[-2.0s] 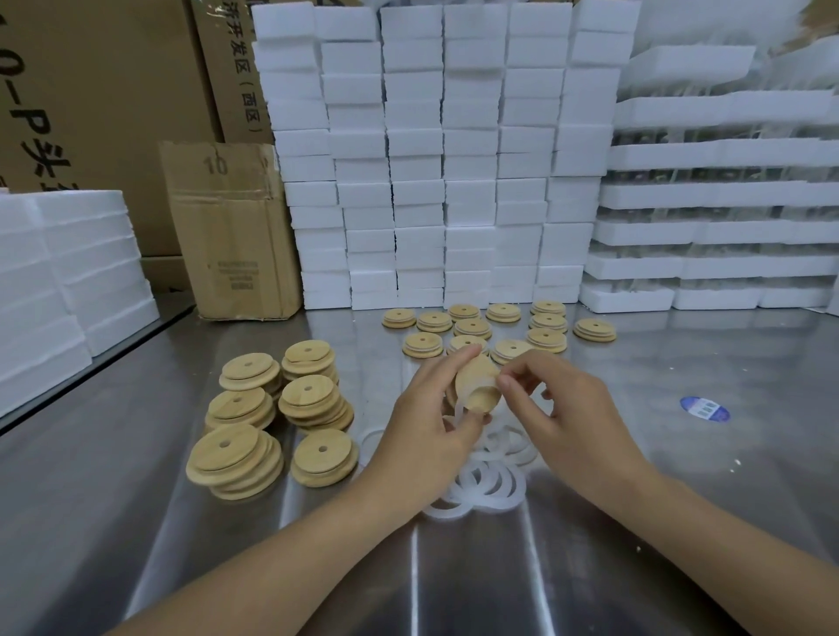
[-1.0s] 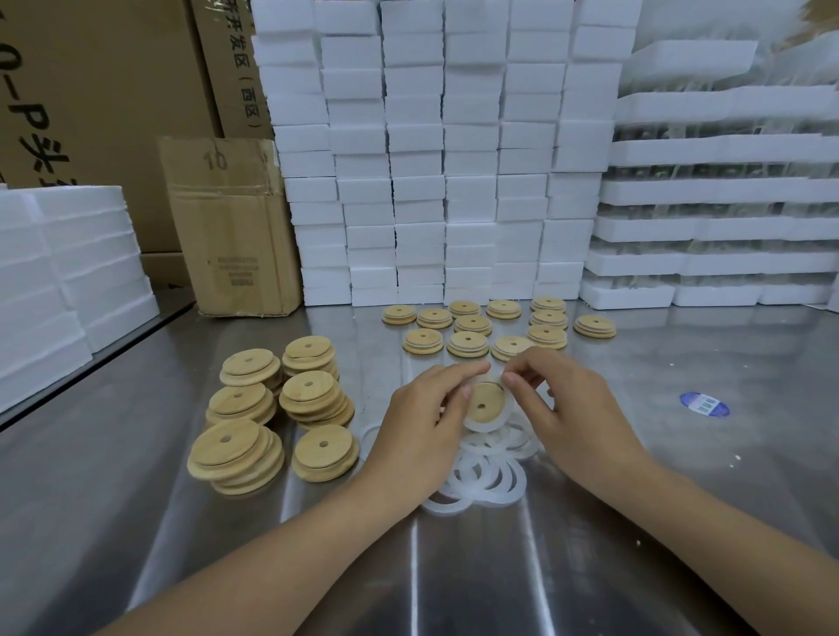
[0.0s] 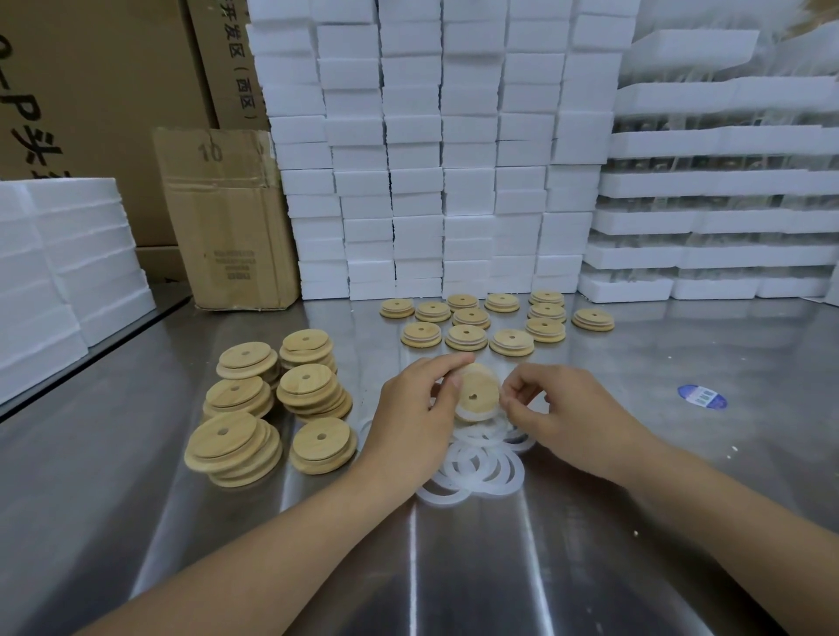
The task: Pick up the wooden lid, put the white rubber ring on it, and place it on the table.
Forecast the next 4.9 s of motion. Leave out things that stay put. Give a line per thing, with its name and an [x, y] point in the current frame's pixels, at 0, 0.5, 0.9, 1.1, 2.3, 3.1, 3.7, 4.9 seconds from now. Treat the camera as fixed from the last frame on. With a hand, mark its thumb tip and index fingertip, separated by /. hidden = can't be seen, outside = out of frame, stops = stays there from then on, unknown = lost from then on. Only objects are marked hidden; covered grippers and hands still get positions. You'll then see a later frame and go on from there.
round wooden lid: [476, 392] [482, 393] [486, 392] [485, 392] [491, 391] [493, 380] [498, 401] [506, 382]
white rubber ring: [477, 396] [482, 397] [486, 396] [485, 395] [491, 392] [490, 383] [498, 401] [505, 384]
left hand: [453, 371]/[470, 348] [462, 373]/[479, 353] [462, 372]/[459, 391] [457, 376]/[456, 392] [464, 386]/[459, 404] [467, 388]/[465, 406] [478, 392]/[460, 405] [473, 393]/[471, 405]
right hand: [501, 401]/[506, 409] [494, 388]/[493, 364] [490, 393]/[493, 392] [493, 391]/[492, 394] [496, 396]/[494, 377] [500, 390]/[499, 377] [482, 402]/[482, 397] [500, 381]/[490, 371]

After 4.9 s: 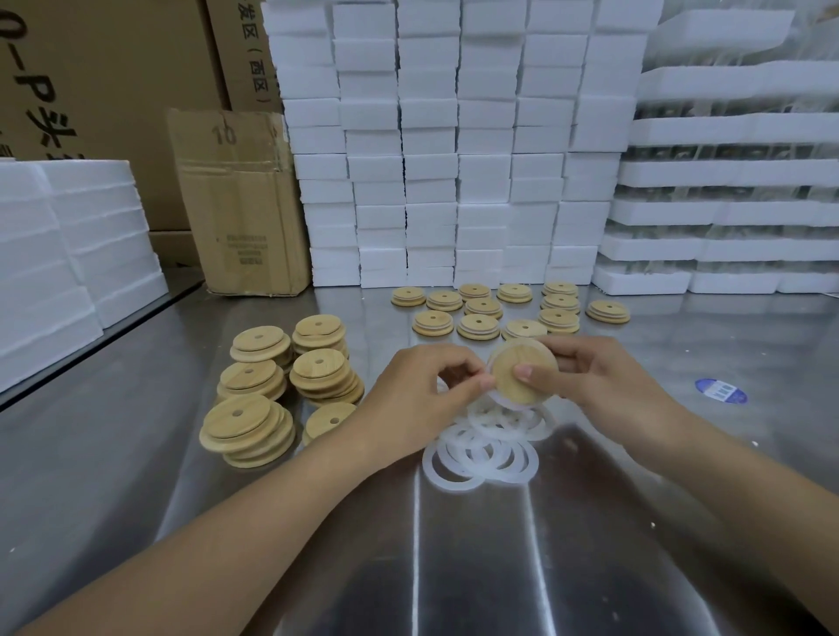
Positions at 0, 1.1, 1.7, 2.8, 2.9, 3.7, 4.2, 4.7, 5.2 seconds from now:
round wooden lid: [522, 371] [527, 363] [520, 368] [584, 375] [562, 330] [582, 330] stops
white rubber ring: [520, 372] [525, 363] [519, 368] [584, 378] [562, 332] [582, 332] stops
round wooden lid: [319, 327] [319, 327] [319, 327] [319, 327] [319, 327] [320, 329] [321, 330] [438, 340] [465, 372]
left hand: [488, 381]/[485, 393] [482, 380]/[488, 367] [485, 385]/[484, 378] [498, 413]/[498, 413] [497, 414]/[497, 412] [380, 340]/[370, 337] [342, 324]/[336, 318] [462, 358]/[447, 300] [470, 388]/[468, 345]
right hand: [516, 370]/[506, 359] [519, 369]/[519, 353] [512, 374]/[513, 357] [592, 354]/[588, 349] [576, 382]/[561, 339] [569, 385]/[551, 364] [571, 384]/[552, 365] [520, 398]/[511, 388] [515, 401]/[516, 398]

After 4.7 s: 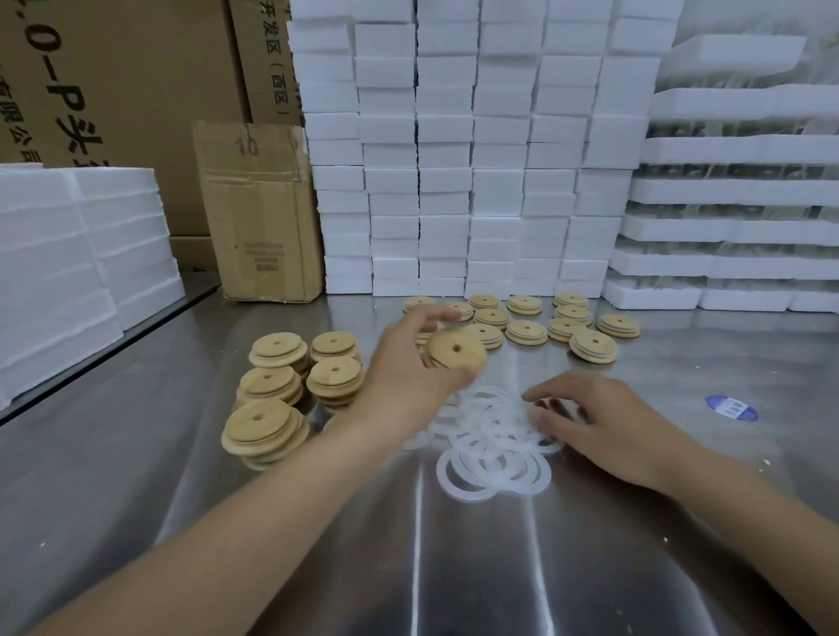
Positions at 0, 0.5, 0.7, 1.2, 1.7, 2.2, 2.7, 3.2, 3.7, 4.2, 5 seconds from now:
round wooden lid: [455, 351] [480, 383] [479, 381] [477, 381] [483, 385] [501, 403] [515, 418] [514, 418] [518, 433] stops
white rubber ring: hidden [527, 422] [534, 414] [533, 416] [521, 394] [516, 403] [514, 417] [514, 414] [512, 418] [514, 422] [519, 426]
left hand: [477, 369]/[464, 313] [483, 398]/[482, 357] [474, 383]/[478, 355] [468, 374]/[474, 354] [458, 365]/[476, 348] [470, 353]/[496, 374] [503, 422]/[516, 378] [501, 413]/[522, 375] [489, 399]/[522, 389] [497, 432]/[524, 389] [502, 426]/[521, 390]
right hand: [532, 410]/[523, 400] [527, 413]/[529, 410] [535, 389]/[534, 393] [530, 399]/[527, 395] [530, 381]/[526, 385] [523, 368]/[524, 359] [509, 386]/[518, 376] [511, 381]/[523, 372] [506, 385]/[514, 373] [506, 390]/[511, 383] [520, 395]/[513, 393]

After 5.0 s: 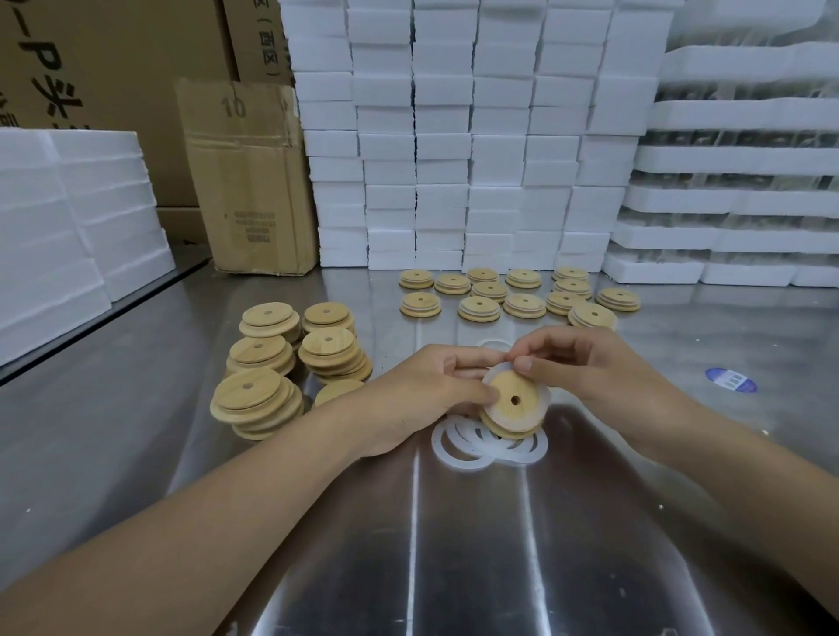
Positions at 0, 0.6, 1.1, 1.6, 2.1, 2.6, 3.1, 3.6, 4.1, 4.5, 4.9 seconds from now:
round wooden lid: [514, 403] [492, 358] [492, 368] [493, 374] [496, 369] [497, 368] [497, 375] [503, 383] [510, 393] stops
white rubber ring: [515, 396] [491, 353] [495, 373] [494, 376] [499, 378] [502, 376] [500, 380] [506, 384] [510, 394] stops
left hand: [498, 396]/[518, 360] [473, 361]/[481, 326] [488, 369]/[496, 346] [489, 365]/[496, 353] [489, 368]/[498, 352] [488, 365]/[500, 352] [489, 364]/[503, 356] [497, 370]/[515, 351] [498, 376]/[516, 370] [502, 375]/[509, 350] [509, 387]/[509, 358]
right hand: [517, 365]/[510, 363] [499, 359]/[523, 386] [509, 355]/[519, 365] [512, 359]/[522, 367] [528, 350]/[531, 363] [535, 346]/[537, 360] [526, 359]/[530, 362] [527, 355]/[530, 366] [525, 362]/[525, 373] [518, 370]/[516, 354] [519, 364]/[523, 372]

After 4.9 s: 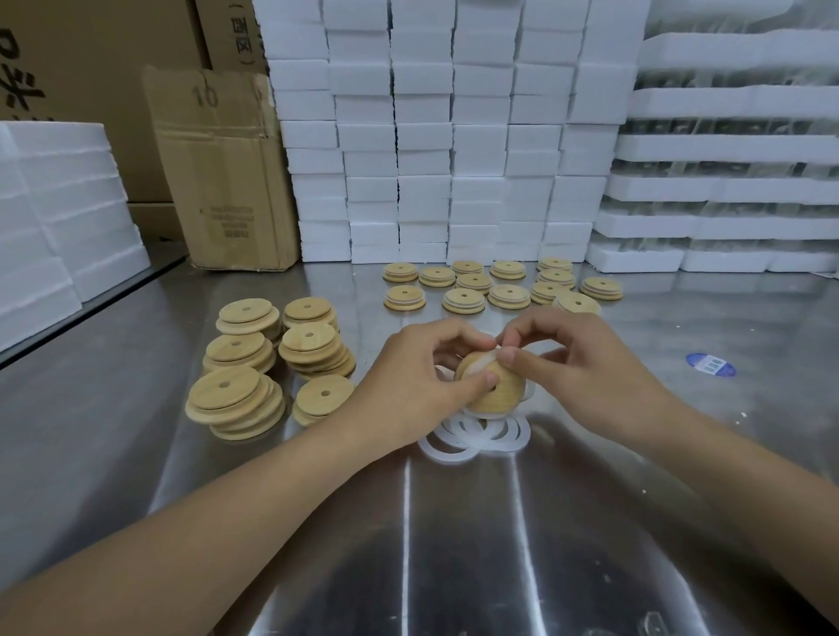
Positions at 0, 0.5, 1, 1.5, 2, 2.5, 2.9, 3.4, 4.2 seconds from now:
round wooden lid: [490, 384] [496, 385] [498, 385] [502, 386] [502, 385] [493, 384] [502, 389] [505, 384] [515, 364]
white rubber ring: [492, 384] [500, 384] [500, 381] [499, 386] [500, 386] [490, 384] [500, 385] [502, 382] [515, 369]
left hand: [493, 378]/[493, 349] [505, 383]/[492, 352] [506, 386]/[489, 350] [475, 370]/[464, 384] [479, 366]/[469, 372] [478, 353]/[481, 357] [484, 373]/[493, 356] [483, 386]/[475, 368] [469, 367]/[469, 365]
right hand: [503, 355]/[506, 362] [504, 359]/[502, 357] [504, 382]/[501, 357] [513, 381]/[501, 350] [508, 384]/[500, 351] [503, 384]/[496, 354] [504, 354]/[504, 356] [507, 352]/[509, 363] [540, 359]/[555, 347]

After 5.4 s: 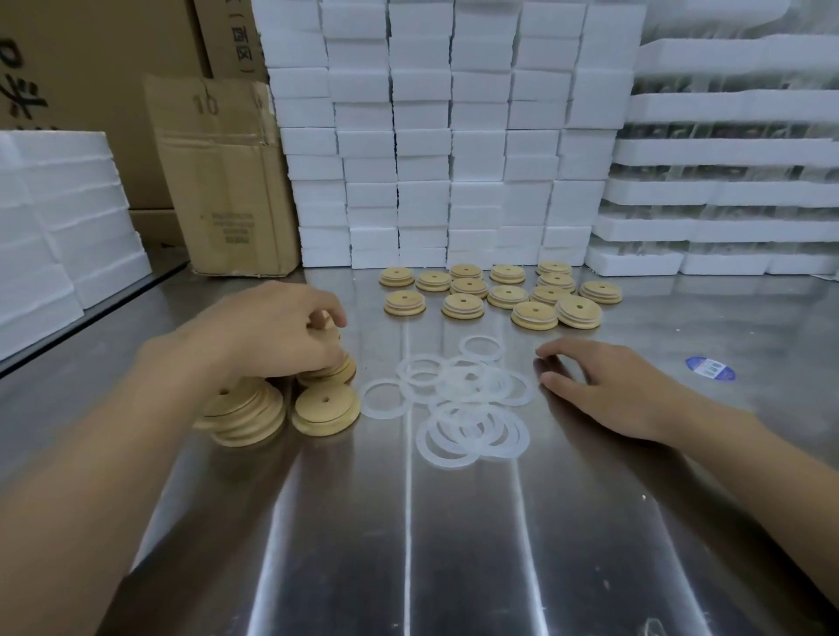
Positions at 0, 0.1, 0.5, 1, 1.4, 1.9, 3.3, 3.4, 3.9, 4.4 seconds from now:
round wooden lid: [324, 340] [323, 340] [329, 335] [448, 335] [464, 351] [473, 358] [491, 377] [492, 376] [490, 377] [485, 376]
white rubber ring: hidden hidden hidden [480, 382] [507, 328] [470, 361] [494, 379] [494, 380] [491, 379] [486, 378]
left hand: [340, 347]/[351, 327] [336, 351]/[348, 328] [354, 333]/[346, 313] [446, 295]/[455, 316] [441, 336]/[450, 341] [457, 350]/[463, 330] [481, 358]/[472, 360] [479, 360]/[472, 360] [470, 368]/[461, 364] [462, 371]/[454, 365]
right hand: [544, 372]/[535, 351] [542, 370]/[530, 351] [508, 390]/[488, 365] [497, 389]/[473, 381] [522, 332]/[521, 327] [495, 354]/[491, 337] [511, 349]/[515, 363] [512, 350]/[515, 362] [520, 355]/[522, 364] [513, 365]/[517, 370]

